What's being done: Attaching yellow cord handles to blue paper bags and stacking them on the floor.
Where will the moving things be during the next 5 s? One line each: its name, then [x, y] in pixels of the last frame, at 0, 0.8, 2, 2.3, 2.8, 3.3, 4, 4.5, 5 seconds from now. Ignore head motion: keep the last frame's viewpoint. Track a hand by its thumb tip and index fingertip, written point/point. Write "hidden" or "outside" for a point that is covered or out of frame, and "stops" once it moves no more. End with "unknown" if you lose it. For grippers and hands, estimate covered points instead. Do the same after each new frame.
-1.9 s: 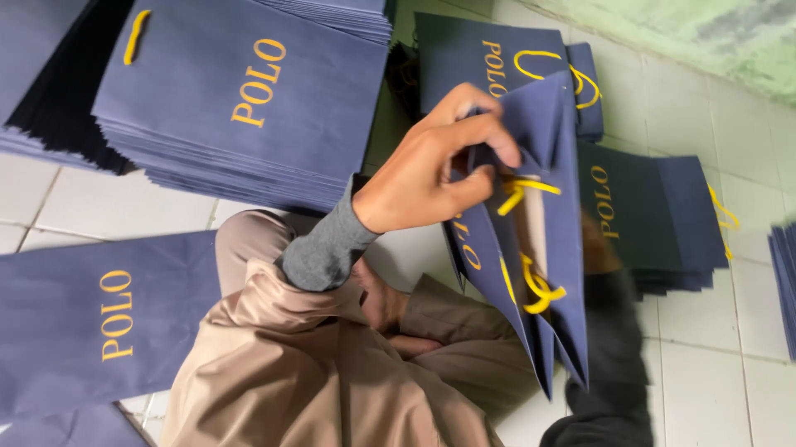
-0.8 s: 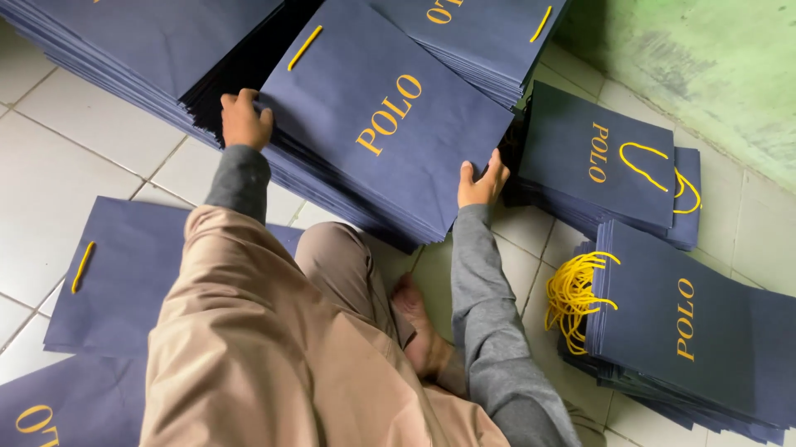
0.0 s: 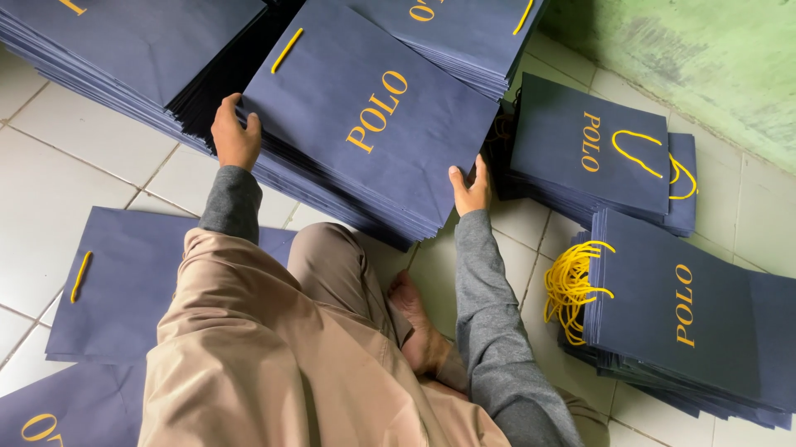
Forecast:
blue POLO paper bag with yellow handles: [373, 114] [373, 111] [395, 114] stops
blue POLO paper bag with yellow handles: [678, 304] [678, 304] [678, 304] [694, 270] [765, 263] [743, 285] [677, 296] [670, 267] [638, 270]
left hand: [253, 117]/[238, 97] [227, 108]/[212, 78] [366, 192]/[378, 172] [559, 257]/[576, 244] [634, 205]/[639, 119] [509, 223]/[526, 154] [528, 266]/[522, 242] [520, 255]/[511, 243] [509, 262]/[522, 234]
right hand: [451, 169]/[479, 154] [463, 165]/[489, 137] [560, 282]/[579, 262] [606, 300]/[617, 290] outside [679, 352]/[678, 332] [638, 348]/[629, 336] [559, 287]/[551, 260] [545, 283]/[533, 280]

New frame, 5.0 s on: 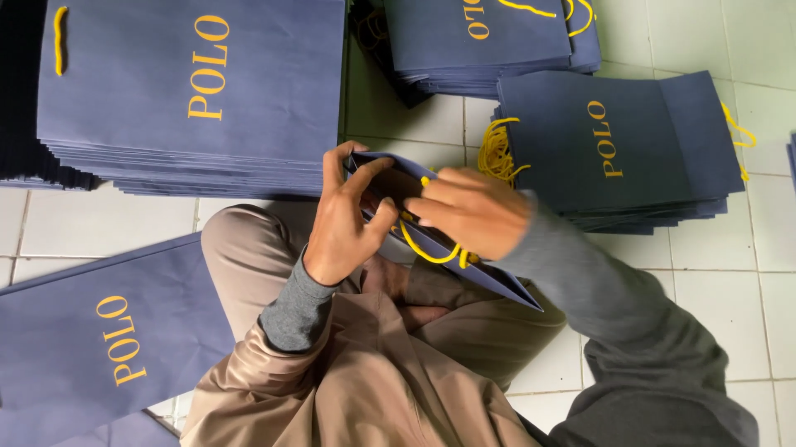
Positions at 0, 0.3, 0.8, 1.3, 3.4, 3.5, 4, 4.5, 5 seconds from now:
blue POLO paper bag with yellow handles: [429, 230] [437, 232] [434, 231] [461, 238] [194, 82] [182, 73] [201, 85] [172, 82] [166, 74]
left hand: [386, 203]/[389, 164] [388, 202]/[389, 159] [399, 194]/[385, 157] [409, 210]/[409, 171] outside outside [67, 91]/[6, 53] [302, 196]/[281, 125] [277, 180]/[249, 110]
right hand: [427, 211]/[416, 211] [439, 174]/[429, 179] [470, 259]/[470, 254] [448, 186]/[450, 180] [387, 92]/[393, 57] [361, 74]/[373, 46] [323, 83]/[347, 47] [305, 178]/[329, 146] [251, 173]/[284, 121]

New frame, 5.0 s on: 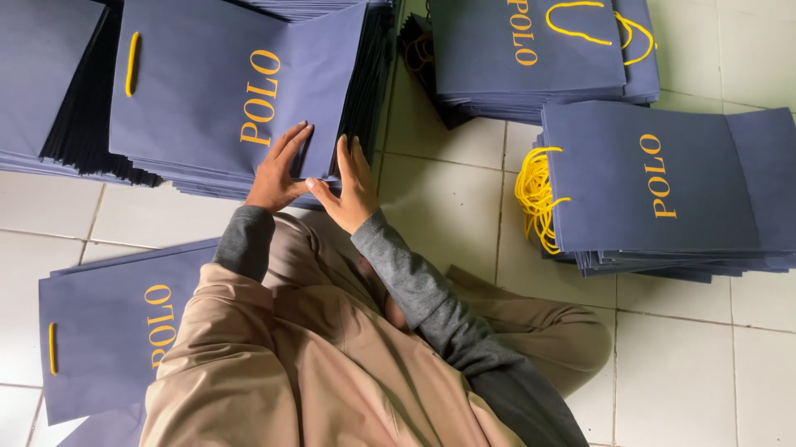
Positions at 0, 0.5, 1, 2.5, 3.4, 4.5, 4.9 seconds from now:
blue POLO paper bag with yellow handles: [243, 93] [242, 89] [236, 87] [240, 86] [275, 106] stops
blue POLO paper bag with yellow handles: [650, 176] [650, 176] [650, 176] [650, 176] [650, 176] [510, 222] [517, 244]
left hand: [330, 188]/[311, 124] [310, 168]/[302, 124] [290, 158]/[293, 123] [310, 168]/[301, 127] [375, 197]/[365, 136] [436, 194]/[447, 165] [474, 203]/[494, 167]
right hand: [308, 181]/[341, 135] [314, 179]/[348, 133] [315, 178]/[348, 131] [311, 166]/[322, 123] [525, 190]/[559, 162] [623, 237]/[618, 225] [523, 235]/[503, 218]

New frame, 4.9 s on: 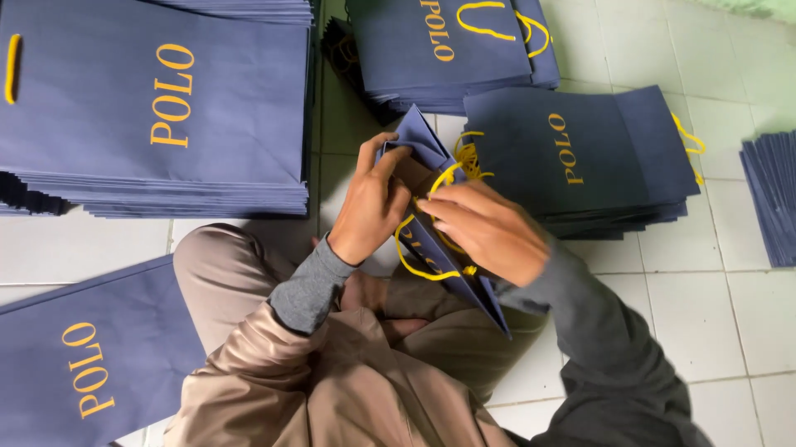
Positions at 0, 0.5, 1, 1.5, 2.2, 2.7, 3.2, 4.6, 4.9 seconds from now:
blue POLO paper bag with yellow handles: [442, 223] [446, 213] [452, 215] [455, 225] [450, 228] [454, 219] [469, 217] [394, 134] [201, 79]
left hand: [398, 187]/[412, 150] [393, 185]/[402, 143] [393, 192]/[398, 142] [395, 199]/[403, 147] [390, 193]/[402, 146] [397, 189]/[413, 146] [411, 184]/[426, 141] [232, 6]/outside unknown
right hand: [446, 211]/[425, 195] [469, 218]/[453, 204] [506, 187]/[501, 189] [434, 197]/[444, 173] [442, 166]/[445, 162] [494, 218]/[495, 209] [483, 172]/[486, 164] [434, 155]/[415, 143] [356, 128]/[372, 89]

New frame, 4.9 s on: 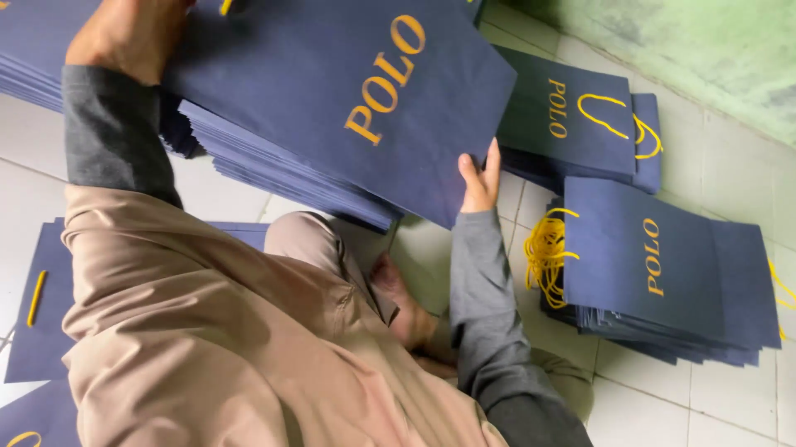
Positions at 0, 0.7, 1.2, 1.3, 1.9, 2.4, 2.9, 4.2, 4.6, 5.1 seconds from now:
blue POLO paper bag with yellow handles: [361, 87] [331, 106] [358, 110] stops
blue POLO paper bag with yellow handles: [644, 255] [644, 255] [644, 255] [644, 255] [701, 208] [557, 257] [551, 277] [555, 274] [557, 288] [567, 284]
right hand: [463, 164]/[488, 137] [424, 161]/[454, 145] [547, 268]/[590, 245] [547, 276]/[586, 252] [744, 308]/[744, 285] [632, 315]/[625, 298] [619, 289]/[620, 284] [603, 261]/[604, 256] [561, 239]/[557, 240] [646, 274]/[652, 266]

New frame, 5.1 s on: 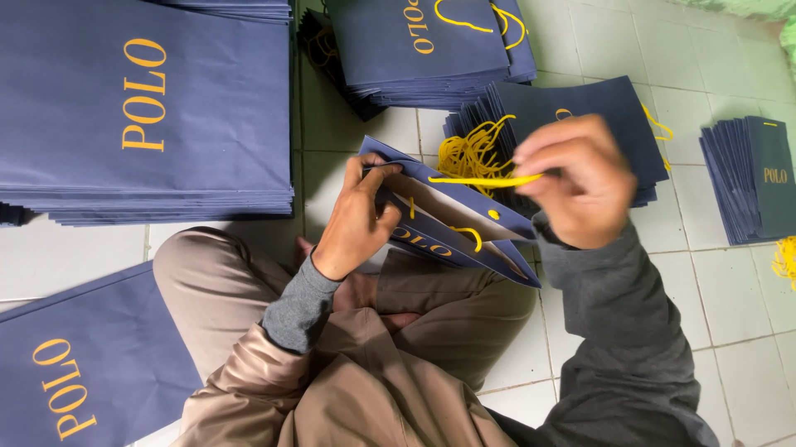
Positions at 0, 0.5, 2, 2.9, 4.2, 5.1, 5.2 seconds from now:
blue POLO paper bag with yellow handles: [448, 217] [447, 213] [50, 26] [94, 93] [98, 90] stops
left hand: [387, 208]/[400, 169] [385, 208]/[400, 169] outside outside outside outside outside
right hand: [509, 184]/[514, 173] [501, 199]/[490, 202] [291, 108]/[302, 66] [255, 136]/[276, 105] [257, 136]/[281, 111] stops

